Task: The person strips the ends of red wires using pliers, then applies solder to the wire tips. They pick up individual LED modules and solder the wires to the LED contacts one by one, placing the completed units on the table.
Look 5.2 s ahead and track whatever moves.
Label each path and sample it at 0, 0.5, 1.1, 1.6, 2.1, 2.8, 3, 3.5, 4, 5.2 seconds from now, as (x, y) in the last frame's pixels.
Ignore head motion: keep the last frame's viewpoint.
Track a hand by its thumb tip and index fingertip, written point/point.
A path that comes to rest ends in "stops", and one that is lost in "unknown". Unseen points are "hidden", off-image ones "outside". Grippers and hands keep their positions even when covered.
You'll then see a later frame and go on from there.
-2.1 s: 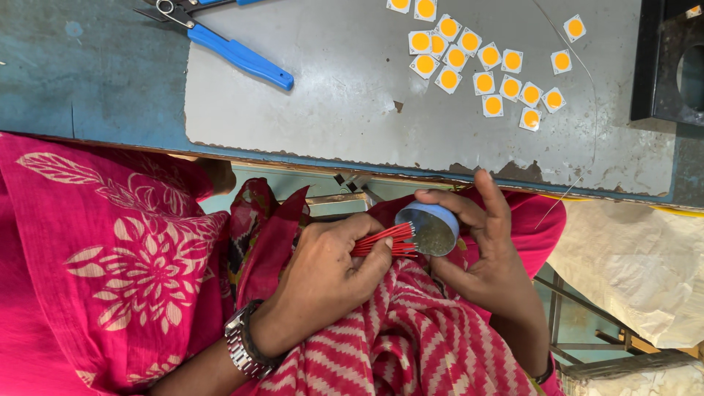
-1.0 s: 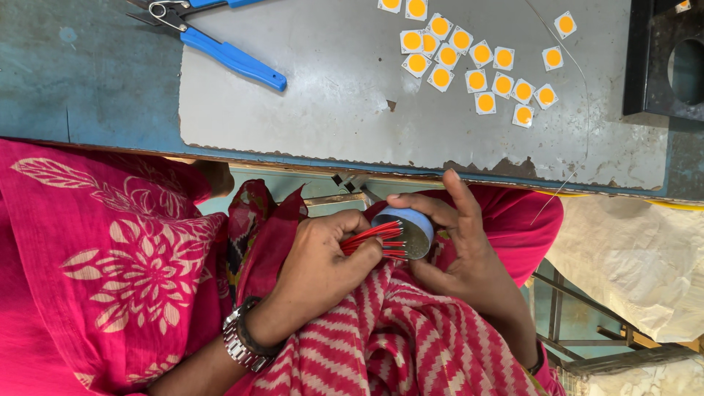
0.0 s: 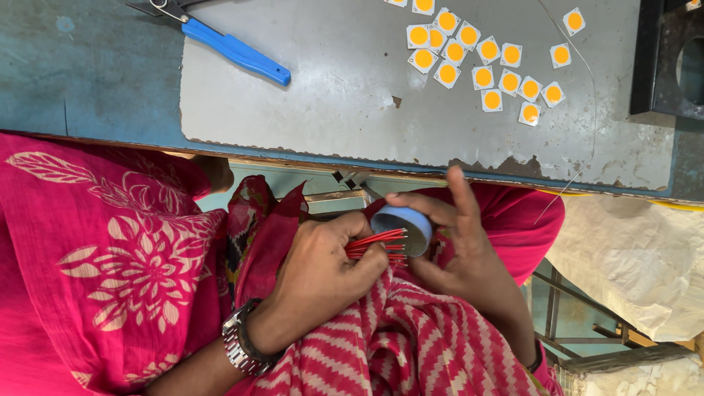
bundle of red wires: (372, 244) (371, 245) (374, 252) (372, 248) (369, 235) (371, 234) (372, 235) (375, 238) (382, 243) (209, 64)
small round blue flux tin: (401, 231) (414, 226) (395, 244) (406, 232) (416, 224) (397, 230) (396, 231) (395, 233) (395, 232) (668, 78)
left hand: (375, 249)/(366, 249) (375, 248)/(364, 251) (377, 256)/(376, 250) (375, 254)/(368, 253) (376, 241)/(371, 241) (382, 241)/(372, 227) (381, 242)/(373, 229) (382, 244)/(373, 230) (388, 249)/(380, 234) (265, 134)/(292, 86)
right hand: (407, 259)/(456, 166) (413, 252)/(475, 166) (397, 264)/(448, 178) (411, 258)/(471, 163) (415, 250)/(491, 157) (396, 255)/(473, 165) (397, 257)/(470, 165) (394, 257)/(469, 166) (392, 256)/(469, 163) (602, 97)/outside

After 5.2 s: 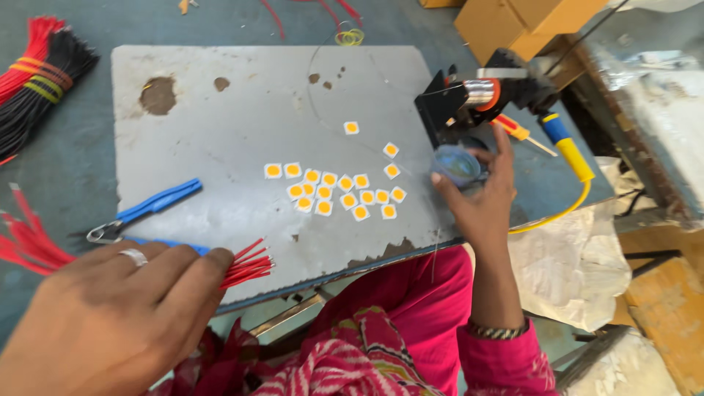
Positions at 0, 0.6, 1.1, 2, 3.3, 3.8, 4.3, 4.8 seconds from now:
bundle of red wires: (143, 264) (185, 261) (189, 245) (202, 255) (203, 265) (197, 252) (203, 250) (196, 233)
small round blue flux tin: (455, 166) (452, 207) stops
yellow and blue soldering iron: (550, 123) (550, 123) (550, 123) (549, 118) (458, 212) (446, 218) (447, 221) (546, 214)
left hand: (200, 297)/(213, 255) (228, 285)/(232, 262) (243, 265)/(241, 241) (264, 283)/(262, 260) (209, 282)/(216, 256) (213, 257)/(216, 247) (218, 254)/(220, 247) (256, 251)/(256, 232)
right hand: (436, 180)/(499, 126) (436, 231)/(495, 179) (552, 163)/(552, 143) (570, 127)/(564, 117) (463, 253)/(476, 215) (435, 256)/(462, 223) (445, 262)/(463, 226) (603, 225)/(587, 215)

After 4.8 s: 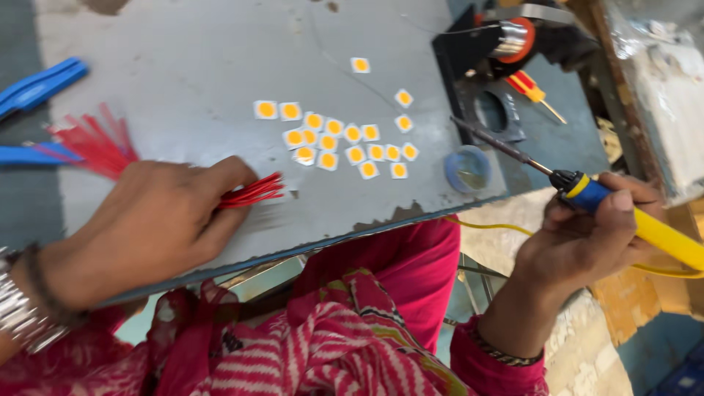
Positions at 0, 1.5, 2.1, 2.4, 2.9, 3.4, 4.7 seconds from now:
bundle of red wires: (165, 181) (200, 173) (201, 172) (196, 179) (200, 181) (203, 184) (194, 180)
yellow and blue soldering iron: (572, 185) outside outside (605, 94) (561, 221) (558, 198) (574, 175)
left hand: (242, 207)/(240, 184) (264, 201)/(264, 177) (264, 199)/(260, 181) (262, 202)/(260, 181) (243, 210)/(245, 184) (245, 210)/(252, 181) (254, 208)/(252, 184)
right hand: (628, 200)/(608, 188) (414, 48)/outside (427, 25)/outside (646, 141)/(611, 131) (616, 212)/(605, 216) (602, 193)/(593, 194) (620, 213)/(577, 220)

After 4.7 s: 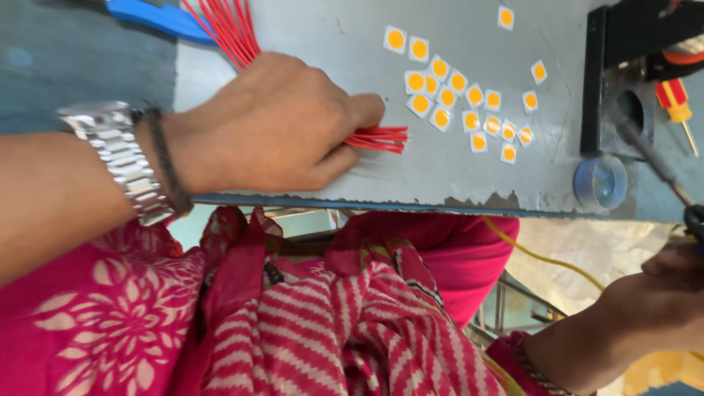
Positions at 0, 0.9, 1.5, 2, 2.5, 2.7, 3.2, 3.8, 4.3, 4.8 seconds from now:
bundle of red wires: (292, 99) (286, 124) (292, 142) (299, 158) (299, 169) (301, 170) (299, 171) (303, 172) (308, 177) (309, 176)
yellow and blue soldering iron: (693, 218) (489, 100) (461, 98) (456, 136) (450, 147) (451, 148) (450, 150) (550, 194) (590, 245) (508, 245)
square LED module with yellow centre: (419, 105) (410, 145) (403, 150) (393, 178) (392, 182) stops
left hand: (343, 148)/(346, 121) (338, 179)/(341, 148) (347, 200)/(340, 162) (340, 221)/(352, 181) (334, 209)/(352, 184) (339, 214)/(354, 186) (342, 206)/(354, 185) (345, 200)/(368, 180) (349, 205)/(367, 182) (353, 206)/(361, 188)
right hand: outside/(669, 267) (434, 142)/(467, 117) (394, 164)/(442, 130) (394, 182)/(442, 158) (389, 192)/(435, 175) (395, 190)/(439, 170) (391, 192)/(430, 175) (539, 246)/(577, 217) (621, 306)/(579, 260) (557, 260)/(551, 240)

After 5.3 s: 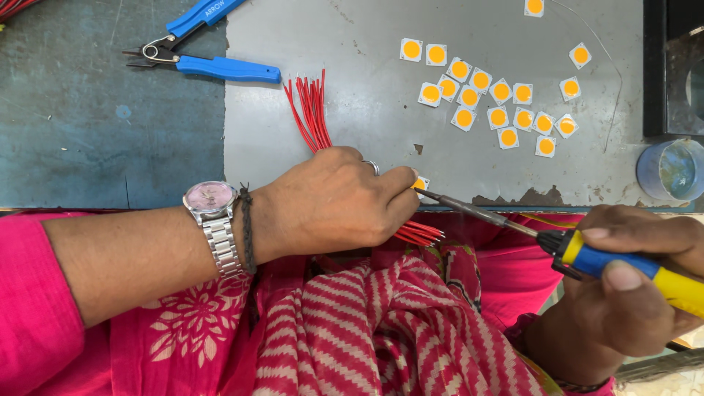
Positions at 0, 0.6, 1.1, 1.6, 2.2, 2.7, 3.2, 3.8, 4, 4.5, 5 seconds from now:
bundle of red wires: (343, 184) (340, 183) (338, 184) (336, 184) (335, 177) (298, 115) (305, 120) (320, 139) (321, 141) stops
yellow and blue soldering iron: (563, 246) (542, 246) (546, 247) (540, 247) (622, 229) (640, 130) (543, 109) (522, 108) (523, 106) (513, 109) (500, 115)
square LED module with yellow centre: (419, 184) (417, 186) (417, 186) (415, 186) (414, 186) (371, 81) (390, 73) (396, 80) stops
square LED module with yellow centre: (463, 118) (463, 118) (463, 118) (463, 118) (463, 118) (463, 118) (442, 162) (429, 164) (430, 164) (422, 165) (415, 168)
blue-handled cutting pliers: (194, 46) (194, 46) (194, 46) (194, 46) (194, 46) (194, 16) (192, 29) stops
left hand: (385, 211)/(387, 196) (382, 207)/(382, 196) (381, 209)/(377, 196) (375, 211)/(378, 196) (379, 210)/(384, 191) (341, 141)/(360, 115) (383, 156)/(371, 134) (392, 172)/(395, 155) (389, 175)/(400, 150) (385, 186)/(388, 167) (380, 188)/(380, 162)
right hand: (612, 265)/(604, 243) (588, 257)/(589, 235) (590, 261)/(588, 240) (586, 260)/(582, 238) (660, 265)/(656, 234) (619, 200)/(649, 158) (479, 155)/(511, 133) (439, 168)/(482, 141) (428, 176)/(485, 138) (421, 177)/(475, 140) (417, 179)/(465, 147)

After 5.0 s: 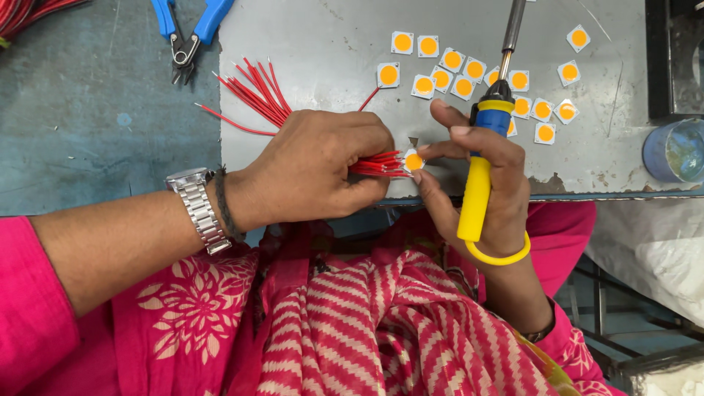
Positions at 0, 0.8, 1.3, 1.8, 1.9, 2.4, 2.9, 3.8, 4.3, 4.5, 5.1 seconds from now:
yellow and blue soldering iron: (496, 103) (496, 108) (625, 147) (576, 213) (559, 211) (544, 212) (545, 206) (538, 209) (526, 222) (553, 217) (546, 211)
left hand: (379, 183)/(379, 157) (378, 191)/(396, 159) (383, 187)/(401, 156) (381, 186)/(404, 156) stops
right hand: (417, 172)/(462, 138) (418, 177)/(464, 142) (659, 198)/(638, 175) (639, 240)/(618, 218) (619, 229)/(609, 209) (592, 225)/(597, 201) (594, 215)/(595, 201) (580, 223)/(581, 195) (551, 245)/(555, 219) (592, 243)/(582, 217) (584, 231)/(582, 201)

